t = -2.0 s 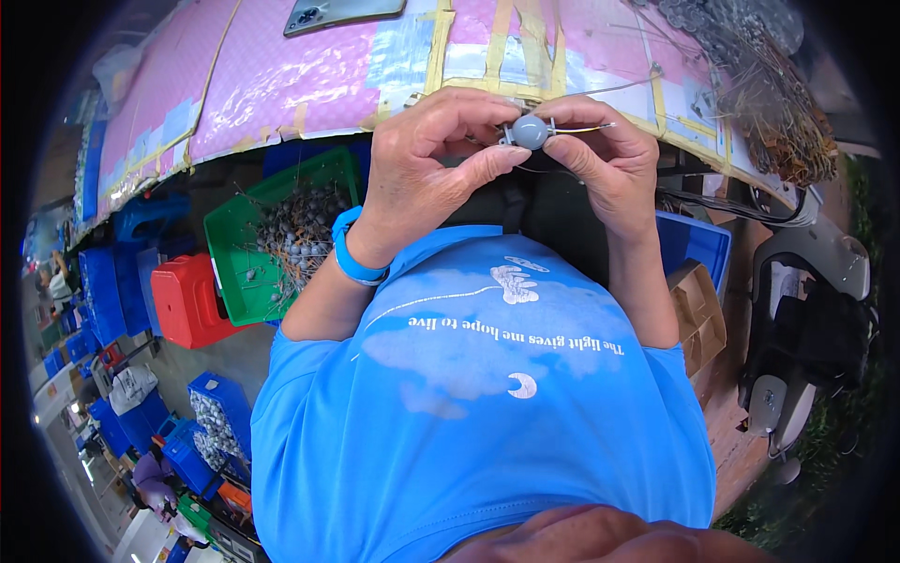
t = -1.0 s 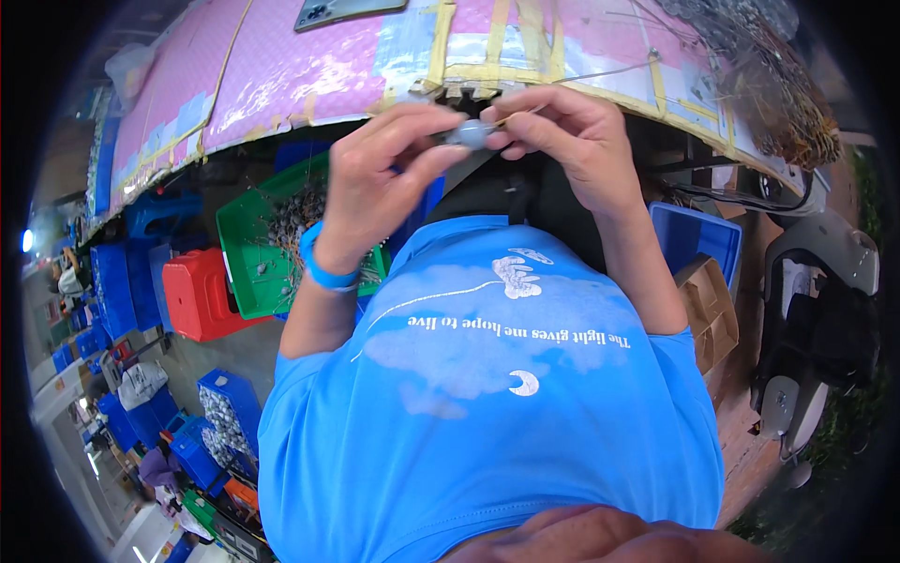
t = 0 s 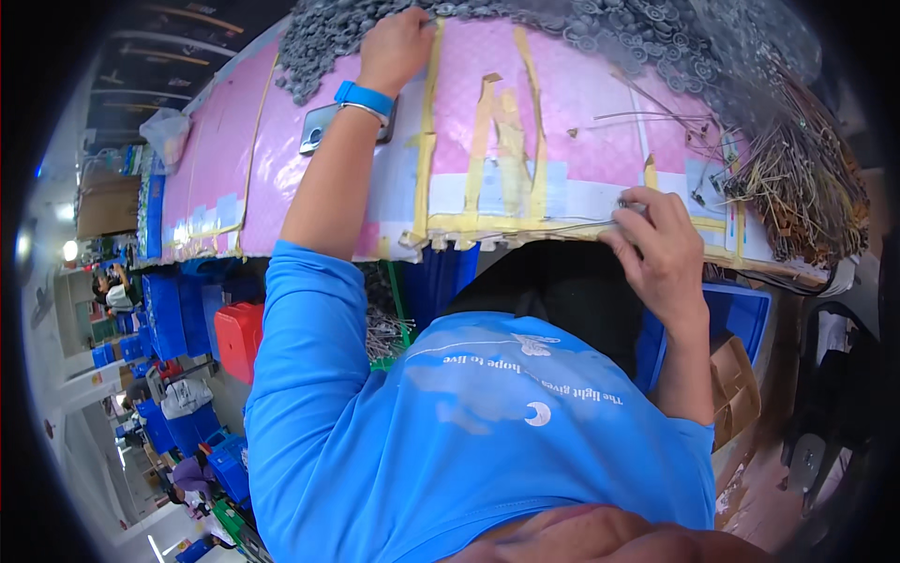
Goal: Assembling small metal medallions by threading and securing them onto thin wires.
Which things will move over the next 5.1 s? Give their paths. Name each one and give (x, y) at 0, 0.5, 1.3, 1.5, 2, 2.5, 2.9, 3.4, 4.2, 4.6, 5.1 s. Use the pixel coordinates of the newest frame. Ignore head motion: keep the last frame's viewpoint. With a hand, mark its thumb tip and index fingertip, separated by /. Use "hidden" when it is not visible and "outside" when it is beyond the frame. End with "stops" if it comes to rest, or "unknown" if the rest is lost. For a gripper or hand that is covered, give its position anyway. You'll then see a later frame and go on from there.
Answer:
gray medallion base with short lead: (427, 24) (448, 89) (522, 220) (512, 222) (537, 293) (542, 271) (534, 246) (535, 237) (505, 236) (511, 252) (547, 267)
thin wire with end fitting: (570, 225) (567, 207) (561, 172) (552, 244) (514, 414) (561, 350) (591, 302) (594, 277) hidden hidden hidden
round gray cap: hidden hidden hidden hidden hidden hidden hidden hidden (515, 233) (524, 251) (555, 264)
left hand: (429, 26)/(423, 18) (464, 97)/(458, 76) (516, 226)/(532, 200) (499, 219)/(522, 200) (530, 283)/(553, 266) (531, 277)/(547, 245) (533, 271)/(540, 216) (533, 261)/(541, 213) (512, 261)/(506, 209) (518, 270)/(516, 230) (541, 281)/(555, 238)
right hand: (622, 233)/(629, 220) (624, 231)/(630, 225) (540, 263)/(545, 250) (530, 272)/(533, 260) (550, 261)/(531, 241) (558, 223)/(545, 224) (562, 179)/(555, 169) (680, 83)/(680, 73) (530, 248)/(529, 215) (533, 269)/(531, 249) (565, 259)/(545, 230)

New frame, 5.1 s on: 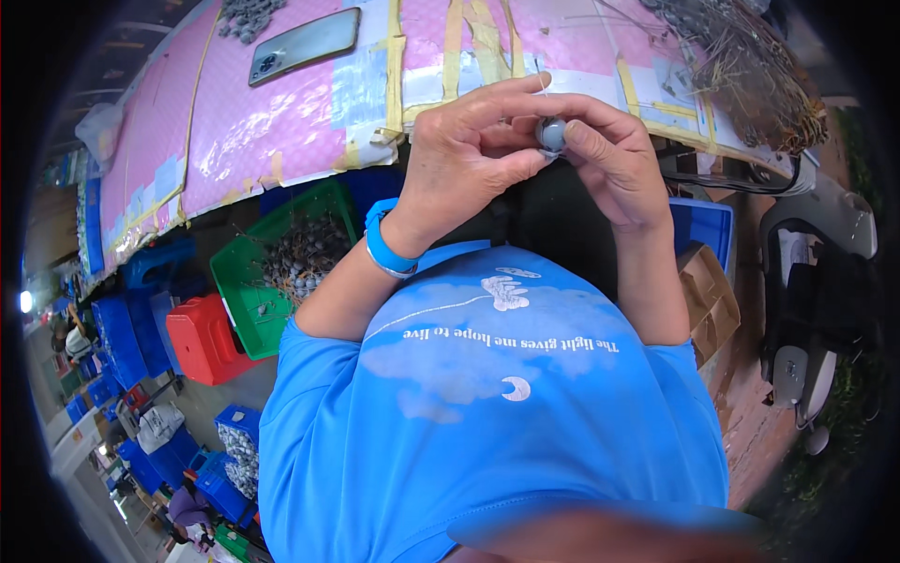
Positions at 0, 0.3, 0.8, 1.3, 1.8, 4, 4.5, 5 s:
gray medallion base with short lead: (547, 139) (547, 107) (496, 130) hidden hidden hidden hidden hidden
round gray cap: (555, 135) (548, 96) (504, 125) hidden hidden hidden hidden hidden
gray medallion base with short lead: hidden hidden hidden hidden hidden (491, 119) (536, 159) (536, 136)
thin wire with end fitting: hidden hidden hidden hidden (555, 35) (509, 176) (602, 249) (599, 210)
left hand: (541, 156)/(554, 107) (548, 142)/(544, 76) (484, 149)/(477, 125) (259, 265)/(247, 242) outside (473, 110)/(489, 91) (525, 147)/(541, 138) (532, 153)/(538, 109)
right hand: (567, 127)/(538, 106) (569, 94)/(532, 82) (530, 107)/(515, 98) (666, 48)/(664, 33) (605, 24)/(604, 14) (528, 179)/(526, 169) (554, 109)/(527, 99) (541, 96)/(520, 92)

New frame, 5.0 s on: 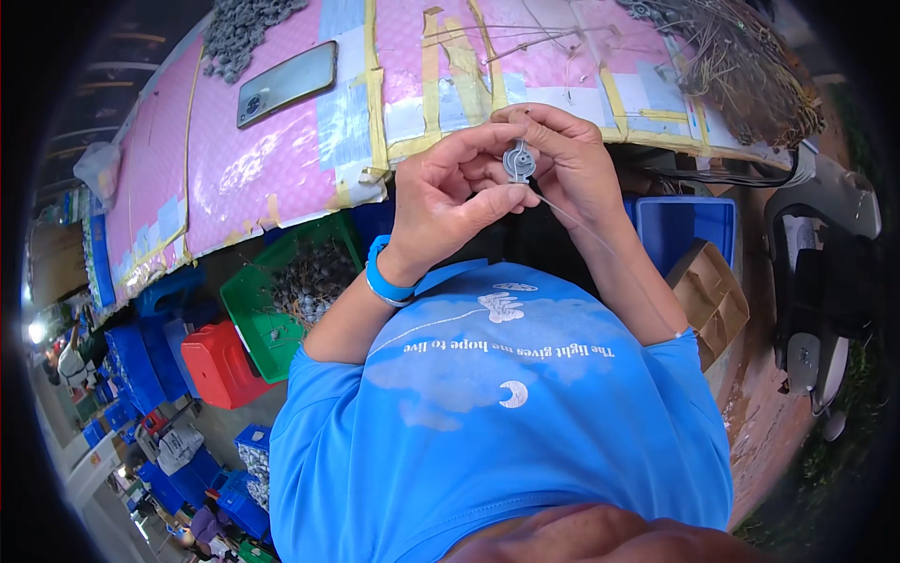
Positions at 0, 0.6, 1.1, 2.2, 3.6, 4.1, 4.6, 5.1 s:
gray medallion base with short lead: (519, 163) (501, 154) (505, 151) (484, 164) (471, 171) hidden hidden hidden
thin wire with end fitting: (588, 234) (583, 171) (580, 164) hidden (521, 237) hidden hidden hidden
round gray cap: hidden hidden hidden (500, 160) (478, 166) hidden hidden hidden
left hand: (516, 183)/(518, 136) (506, 176)/(500, 129) (506, 169)/(502, 127) (493, 184)/(481, 136) (460, 192)/(447, 168) (289, 286)/(276, 258) outside outside
right hand: (521, 121)/(500, 118) outside (602, 11)/(600, 5) (518, 177)/(502, 149) (500, 141)/(482, 123) (618, 29)/(615, 15) (662, 16)/(659, 10) (603, 39)/(591, 30)

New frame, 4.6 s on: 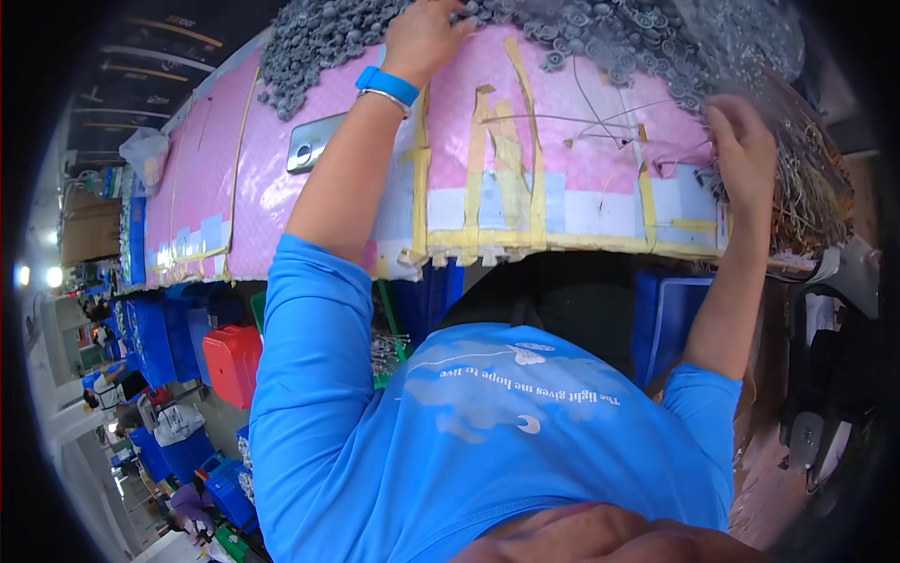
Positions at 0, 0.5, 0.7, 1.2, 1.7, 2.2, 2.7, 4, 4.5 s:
gray medallion base with short lead: hidden (433, 27) (465, 91) (509, 211) (505, 228) (539, 288) (548, 275) (513, 238) (517, 261)
thin wire with end fitting: hidden (626, 108) (633, 95) (569, 157) (524, 265) (568, 339) (610, 351) (553, 263) hidden
round gray cap: hidden hidden hidden hidden hidden hidden hidden (564, 171) (529, 258)
left hand: (457, 21)/(452, 9) (448, 39)/(446, 26) (455, 84)/(465, 74) (501, 218)/(513, 179) (485, 225)/(506, 198) (527, 276)/(547, 260) (546, 294)/(549, 239) (520, 257)/(510, 213) (519, 274)/(521, 239)
right hand: (712, 112)/(709, 104) (649, 143)/(639, 129) (613, 176)/(605, 165) (565, 249)/(561, 231) (533, 272)/(534, 263) (560, 248)/(542, 241) (553, 221)/(539, 225) (579, 173)/(581, 148) (538, 273)/(534, 252)

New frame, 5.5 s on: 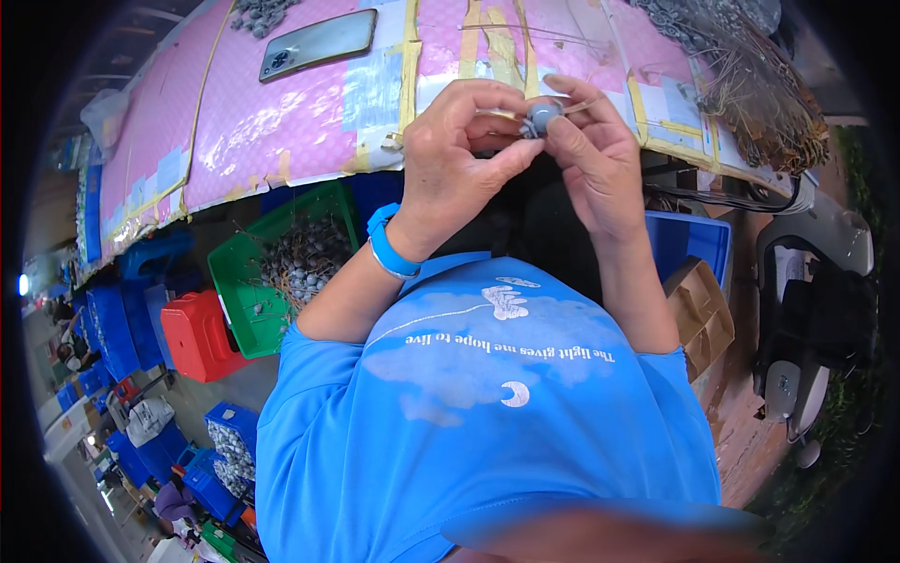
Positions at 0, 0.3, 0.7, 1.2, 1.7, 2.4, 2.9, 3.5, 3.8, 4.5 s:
gray medallion base with short lead: (536, 122) (525, 149) (512, 182) (429, 188) hidden hidden hidden hidden hidden hidden
thin wire with end fitting: hidden hidden (535, 263) (478, 254) hidden hidden hidden hidden hidden hidden
round gray cap: (546, 115) (534, 147) (522, 181) (438, 185) hidden hidden hidden hidden hidden hidden
gray medallion base with short lead: hidden hidden hidden hidden hidden hidden (522, 52) (510, 87) (517, 109) (542, 145)
thin wire with end fitting: (526, 28) (526, 28) (526, 28) (526, 28) (526, 28) (685, 5) (600, 24) (571, 45) (602, 254) (574, 193)
left hand: (534, 147)/(519, 95) (512, 165)/(511, 136) (499, 195)/(504, 167) (415, 210)/(412, 183) (312, 176)/(305, 145) outside (520, 53)/(526, 32) (501, 80)/(513, 62) (499, 95)/(525, 80) (530, 131)/(545, 112)
right hand: (556, 119)/(542, 93) (550, 163)/(543, 129) (542, 189)/(531, 161) (498, 164)/(479, 151) (623, 48)/(619, 34) (681, 60)/(670, 56) (598, 81)/(587, 82) (561, 122)/(556, 121) (552, 131)/(550, 118) (558, 97)/(540, 93)

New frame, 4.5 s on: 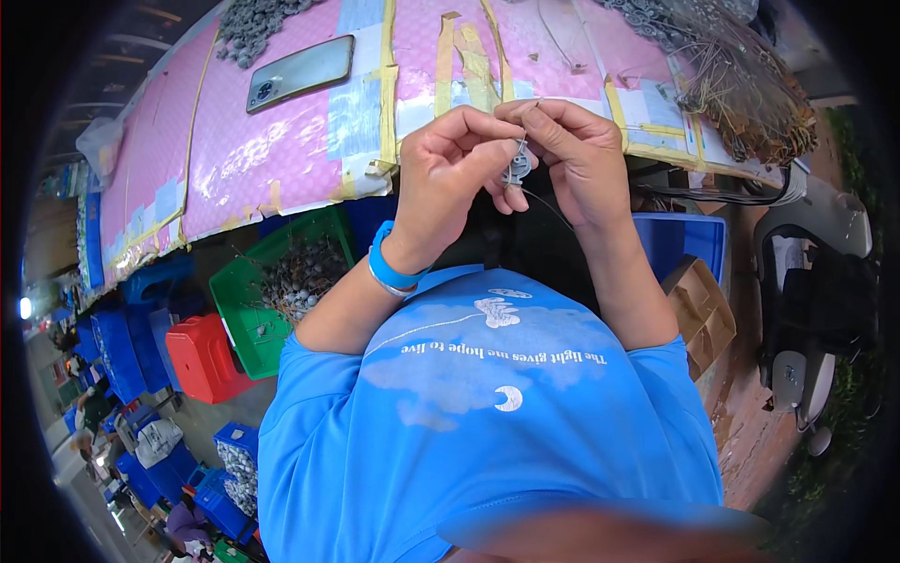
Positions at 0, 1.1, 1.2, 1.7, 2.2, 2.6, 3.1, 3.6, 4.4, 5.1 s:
gray medallion base with short lead: (519, 163) (492, 154) (492, 151) (476, 168) (471, 169) (469, 163) (460, 155) (475, 164) (512, 146) (487, 205)
thin wire with end fitting: (551, 210) (531, 156) (538, 153) (533, 182) (535, 195) (528, 184) hidden hidden hidden hidden
round gray cap: hidden outside (514, 1) (504, 19) (509, 22) (504, 44) (473, 147) (486, 159) (518, 133) (497, 201)
left hand: (506, 151)/(520, 130) (496, 174)/(494, 133) (497, 172)/(495, 131) (486, 192)/(479, 146) (482, 190)/(470, 147) (479, 184)/(467, 143) (471, 174)/(456, 129) (480, 177)/(483, 138) (521, 182)/(512, 110) (481, 222)/(484, 186)
right hand: (532, 114)/(514, 111) outside (519, 1)/outside (515, 22)/(504, 12) (517, 18)/(511, 8) (512, 46)/(512, 39) (486, 155)/(478, 131) (495, 169)/(490, 151) (522, 140)/(503, 113) (517, 210)/(505, 178)

